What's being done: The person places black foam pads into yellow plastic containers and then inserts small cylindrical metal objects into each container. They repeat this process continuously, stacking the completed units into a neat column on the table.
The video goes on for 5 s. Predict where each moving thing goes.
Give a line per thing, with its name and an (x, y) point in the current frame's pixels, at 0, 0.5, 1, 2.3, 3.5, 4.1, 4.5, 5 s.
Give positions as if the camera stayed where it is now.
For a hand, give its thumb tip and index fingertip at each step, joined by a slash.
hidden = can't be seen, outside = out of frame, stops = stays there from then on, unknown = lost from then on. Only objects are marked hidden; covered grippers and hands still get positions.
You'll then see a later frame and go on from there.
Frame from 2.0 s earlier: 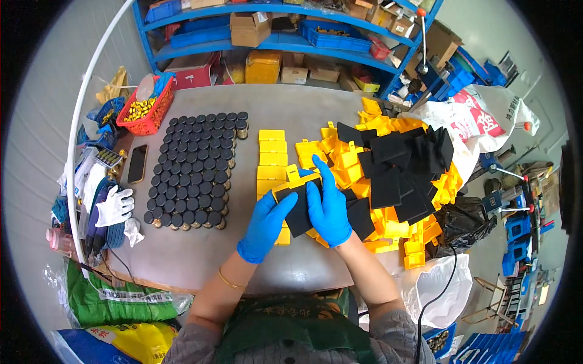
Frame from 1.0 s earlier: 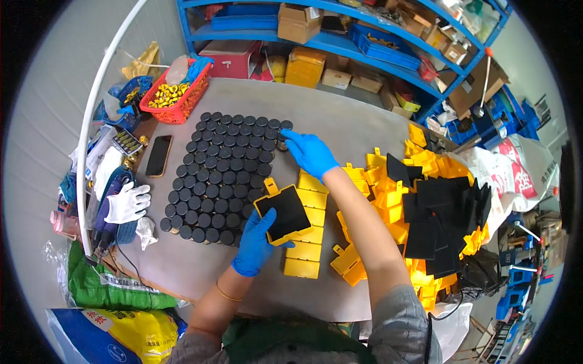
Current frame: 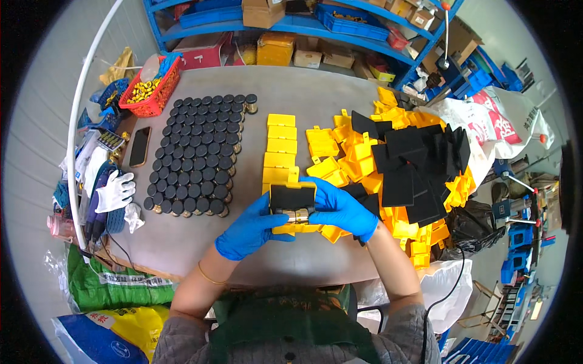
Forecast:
yellow plastic container: (293, 207) (292, 238) (281, 204) (281, 109) stops
yellow plastic container: (322, 142) (322, 142) (322, 142) (308, 163) (307, 158) (281, 158) (267, 168) (270, 164)
black foam pad: (364, 125) (364, 125) (364, 125) (370, 124) (309, 182) (279, 155) (265, 164) (264, 155)
black-capped metal cylinder: (251, 103) (251, 103) (251, 103) (251, 103) (251, 103) (251, 103) (253, 104) (273, 166)
left hand: (286, 216)/(292, 195) (289, 219)/(305, 227) (290, 213)/(292, 209) (291, 149)/(310, 148) (297, 172)/(300, 159) (277, 179)/(280, 151) (261, 174)/(265, 162) (255, 163)/(270, 155)
right hand: (310, 222)/(299, 183) (309, 251)/(290, 219) (284, 216)/(274, 192) (348, 130)/(355, 118) (311, 163)/(319, 145) (287, 166)/(287, 136) (254, 106)/(254, 94) (289, 167)/(283, 148)

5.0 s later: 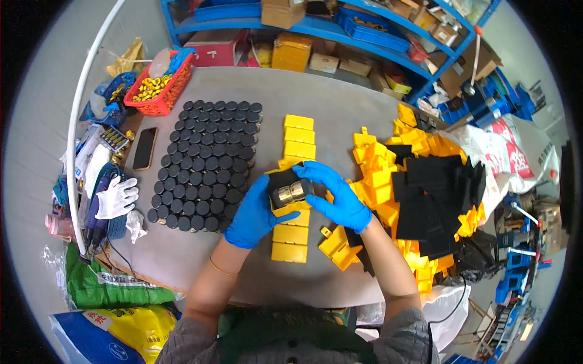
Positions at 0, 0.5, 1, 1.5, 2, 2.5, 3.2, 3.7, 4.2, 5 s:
yellow plastic container: (288, 190) (305, 224) (306, 255) (299, 217) (296, 105) (298, 111) stops
yellow plastic container: hidden hidden hidden hidden hidden hidden (302, 216) (309, 238) (307, 236) (241, 278)
black foam pad: (283, 181) (314, 229) hidden hidden hidden hidden hidden hidden hidden hidden
black foam pad: (374, 256) (374, 256) (374, 256) (374, 256) (374, 256) (374, 256) (372, 250) (335, 248) (312, 260) (243, 275)
black-capped metal cylinder: (291, 193) (305, 229) hidden hidden hidden hidden hidden hidden hidden hidden
left hand: (271, 187)/(286, 176) (289, 226)/(296, 209) (290, 224)/(315, 237) (304, 222)/(309, 214) (267, 172)/(263, 147) (288, 192)/(292, 172) (286, 200)/(306, 195) (299, 230)/(316, 220) (298, 249)/(308, 237) (229, 275)/(240, 265)
right hand: (309, 194)/(303, 173) (320, 240)/(312, 198) (326, 265)/(311, 229) (302, 231)/(290, 201) (294, 113)/(300, 98) (374, 163)/(383, 154) (365, 256)/(389, 232) (360, 247)/(363, 247) (319, 246)/(325, 226) (229, 233)/(232, 216)

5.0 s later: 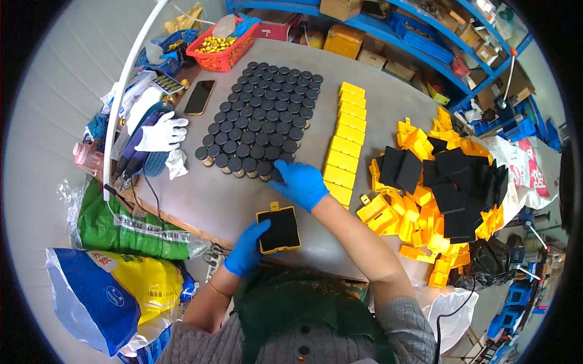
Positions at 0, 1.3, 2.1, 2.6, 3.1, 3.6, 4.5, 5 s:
yellow plastic container: (278, 229) (338, 234) (346, 115) (358, 85) stops
black foam pad: (409, 171) (409, 171) (409, 171) (409, 171) (409, 171) (413, 167) (353, 193) (355, 209)
left hand: (267, 224)/(277, 218) (333, 214)/(344, 226) (329, 144)/(323, 114) (312, 166)/(315, 146) (365, 189)/(369, 171) (342, 175)/(354, 174) (349, 190)/(352, 176) (350, 194)/(355, 182)
right hand: (275, 183)/(281, 167) (353, 249)/(342, 214) (347, 128)/(348, 106) (356, 92)/(363, 79) (438, 135)/(437, 131) (393, 169)/(405, 166) (374, 209)/(380, 201) (363, 210)/(371, 172)

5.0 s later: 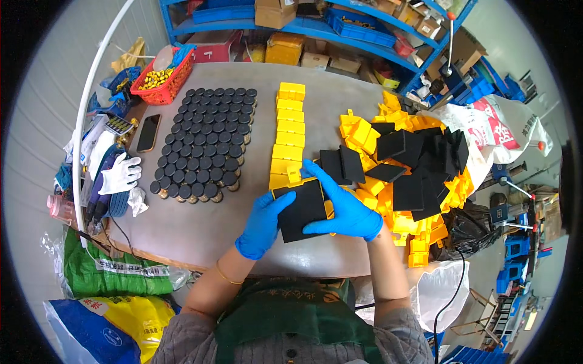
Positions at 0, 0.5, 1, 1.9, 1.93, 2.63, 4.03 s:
yellow plastic container: (297, 189) (261, 215) (249, 229) (275, 215) (275, 214) (283, 220) (287, 103)
black foam pad: (302, 211) (261, 216) (248, 225) (271, 204) (273, 202) (282, 214) hidden
black-capped metal cylinder: (230, 180) (230, 180) (243, 201) (286, 220) (283, 218) (286, 225) hidden
left hand: (293, 198)/(298, 185) (259, 227)/(258, 205) (235, 222)/(243, 211) (264, 210)/(276, 202) (263, 210)/(275, 201) (278, 231)/(280, 208) (263, 157)/(263, 141)
right hand: (307, 211)/(307, 172) (263, 195)/(258, 178) (246, 206)/(246, 187) (294, 236)/(281, 194) (296, 233)/(284, 195) (298, 237)/(289, 196) (288, 113)/(293, 93)

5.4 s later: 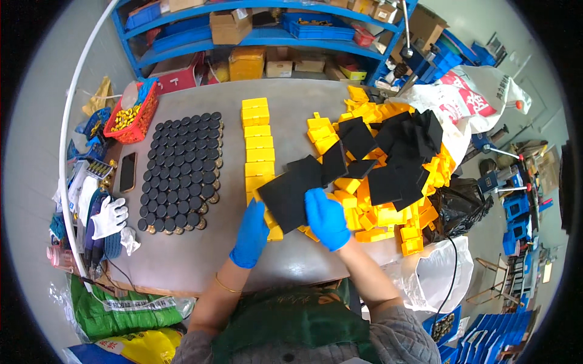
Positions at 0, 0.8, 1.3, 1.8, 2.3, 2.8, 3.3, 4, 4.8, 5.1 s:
yellow plastic container: (269, 214) (271, 208) (229, 238) (237, 224) (260, 230) (270, 244) (262, 209) (257, 126) stops
yellow plastic container: hidden hidden (328, 145) (328, 145) (328, 145) (328, 145) (328, 145) (322, 135) (262, 197) (260, 203)
black foam pad: (289, 200) (285, 205) (222, 239) (221, 217) (251, 226) hidden hidden hidden hidden hidden
black foam pad: (305, 172) (305, 172) (305, 172) (305, 172) (305, 172) (305, 172) (305, 172) (305, 172) (306, 171) (324, 151)
black-capped metal cylinder: (210, 193) (209, 191) (209, 189) (232, 228) (257, 232) hidden hidden hidden hidden hidden
left hand: (267, 205)/(270, 194) (273, 224)/(272, 200) (217, 236)/(225, 225) (215, 223)/(233, 213) (250, 233)/(257, 220) (263, 235)/(279, 239) (267, 216)/(267, 204) (252, 193)/(257, 182) (250, 208)/(263, 200) (250, 204)/(258, 194)
right hand: (311, 204)/(311, 194) (276, 218)/(280, 179) (213, 196)/(212, 184) (254, 229)/(244, 210) (277, 243)/(261, 205) (289, 249)/(266, 223) (266, 214)/(254, 192) (318, 142)/(323, 136) (300, 183)/(304, 166) (329, 166)/(331, 161)

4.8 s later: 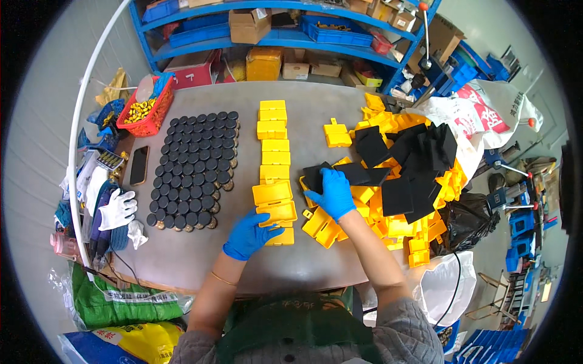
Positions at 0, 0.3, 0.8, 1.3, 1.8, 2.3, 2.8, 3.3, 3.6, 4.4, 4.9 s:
yellow plastic container: (274, 203) (272, 209) (277, 203) (268, 214) (244, 240) (246, 221) (261, 232) (273, 250) (267, 231) (274, 141) (274, 141)
yellow plastic container: (337, 136) (337, 136) (337, 136) (337, 136) (337, 136) (337, 136) (337, 136) (337, 136) (337, 136) (336, 131) (323, 133)
black foam pad: (318, 177) (337, 159) (285, 224) (270, 215) (246, 239) (242, 213) (261, 228) hidden hidden hidden hidden
black-capped metal cylinder: (224, 180) (224, 180) (224, 180) (224, 180) (231, 182) (251, 227) (262, 233) hidden hidden hidden hidden
left hand: (261, 212)/(274, 204) (260, 208)/(269, 199) (275, 219)/(278, 203) (271, 230)/(269, 208) (238, 238)/(244, 229) (241, 228)/(246, 211) (249, 235)/(259, 222) (270, 243)/(284, 241) (276, 233)/(281, 229) (255, 196)/(257, 181) (277, 196)/(293, 191)
right hand: (312, 189)/(317, 172) (342, 174)/(344, 170) (294, 208)/(295, 194) (276, 224)/(268, 191) (227, 188)/(232, 174) (269, 228)/(259, 207) (278, 251)/(263, 210) (291, 258)/(270, 231) (275, 243)/(264, 218) (333, 141)/(330, 132) (317, 142)/(320, 125)

